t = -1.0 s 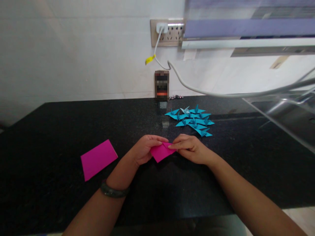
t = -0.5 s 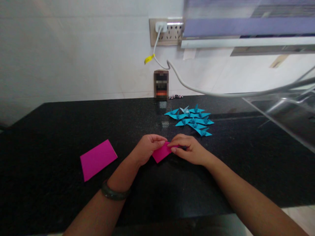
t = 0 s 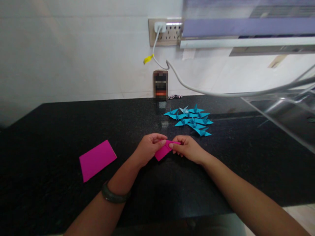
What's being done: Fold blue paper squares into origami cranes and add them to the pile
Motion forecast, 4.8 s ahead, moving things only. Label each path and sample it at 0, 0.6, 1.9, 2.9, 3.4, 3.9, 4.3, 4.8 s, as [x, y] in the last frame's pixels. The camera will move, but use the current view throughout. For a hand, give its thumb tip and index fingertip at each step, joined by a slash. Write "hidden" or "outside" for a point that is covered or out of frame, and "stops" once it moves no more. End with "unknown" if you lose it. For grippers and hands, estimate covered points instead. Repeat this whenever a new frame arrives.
left hand: [168, 142]/[168, 140] [168, 147]/[168, 142] [166, 142]/[168, 143] [166, 137]/[166, 147] [167, 143]/[166, 147] [170, 147]/[168, 150] [165, 140]/[163, 144] [166, 142]/[163, 145]
right hand: [168, 145]/[174, 149] [168, 145]/[175, 149] [169, 144]/[177, 150] [169, 147]/[176, 152] [169, 146]/[172, 150] [171, 146]/[171, 150] [179, 140]/[180, 144] [172, 143]/[177, 148]

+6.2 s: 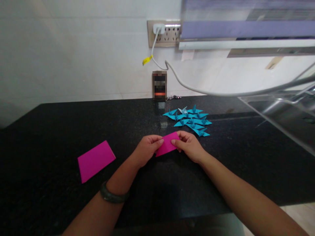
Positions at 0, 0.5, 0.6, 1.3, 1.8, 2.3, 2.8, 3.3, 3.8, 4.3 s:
partly folded pink origami paper: [167, 144] [165, 146] [164, 146] [161, 148] [161, 148] [160, 149] [166, 149] [167, 151] [160, 143] [167, 146]
left hand: [166, 141]/[167, 143] [166, 140]/[168, 143] [165, 140]/[167, 142] [165, 141]/[165, 143] [165, 140]/[164, 143] [164, 136]/[162, 144] [167, 142]/[166, 143] [169, 144]/[168, 144] [162, 136]/[161, 137] [166, 140]/[166, 141]
right hand: [171, 141]/[171, 140] [170, 147]/[162, 139] [171, 147]/[162, 139] [170, 154]/[163, 146] [170, 153]/[163, 147] [169, 154]/[161, 149] [169, 142]/[171, 148] [169, 147]/[172, 152] [177, 148]/[178, 149] [165, 148]/[170, 149]

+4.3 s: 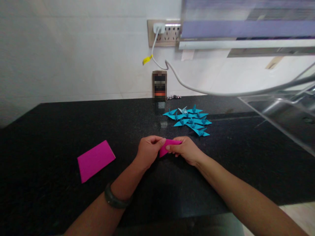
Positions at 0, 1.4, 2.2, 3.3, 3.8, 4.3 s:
partly folded pink origami paper: [167, 146] [168, 139] [170, 142] stops
right hand: [165, 148]/[170, 149] [173, 134]/[172, 142] stops

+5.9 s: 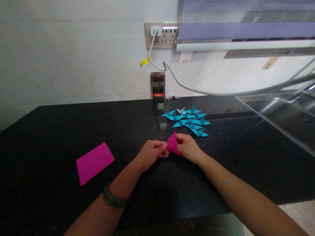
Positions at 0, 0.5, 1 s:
left hand: [171, 145]/[169, 150] [168, 140]/[170, 153] [167, 139]/[166, 148]

